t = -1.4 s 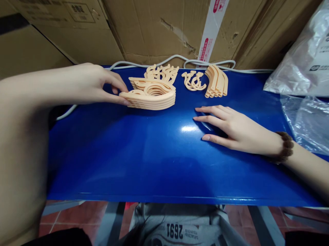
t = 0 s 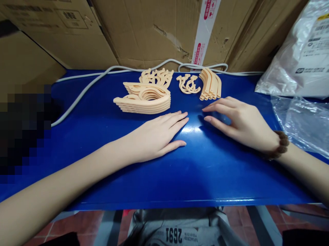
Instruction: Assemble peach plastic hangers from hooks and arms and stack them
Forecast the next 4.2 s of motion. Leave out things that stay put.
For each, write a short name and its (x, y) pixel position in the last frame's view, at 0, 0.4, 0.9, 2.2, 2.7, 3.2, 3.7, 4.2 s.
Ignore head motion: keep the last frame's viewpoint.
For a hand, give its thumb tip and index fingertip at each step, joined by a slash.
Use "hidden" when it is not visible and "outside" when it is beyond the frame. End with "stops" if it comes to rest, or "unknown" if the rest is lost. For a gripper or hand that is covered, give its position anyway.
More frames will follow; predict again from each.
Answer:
curved peach plastic hanger arm: (218, 83) (218, 83) (219, 84) (187, 141) (184, 133) stops
peach plastic hanger hook: hidden hidden hidden hidden hidden (190, 81) (188, 79) (190, 56)
left hand: (187, 143)/(188, 119) (186, 144)/(188, 120) (186, 144)/(188, 120) (190, 145)/(187, 136) (176, 139)/(187, 130) (186, 136)/(180, 135) (185, 137)/(180, 136) (184, 137)/(178, 137)
right hand: (209, 118)/(204, 112) (219, 104)/(222, 96) (219, 106)/(219, 101) (197, 142)/(193, 139) (208, 90)/(208, 89) (194, 78)/(192, 80) (191, 72)/(194, 76) (185, 79)/(188, 80)

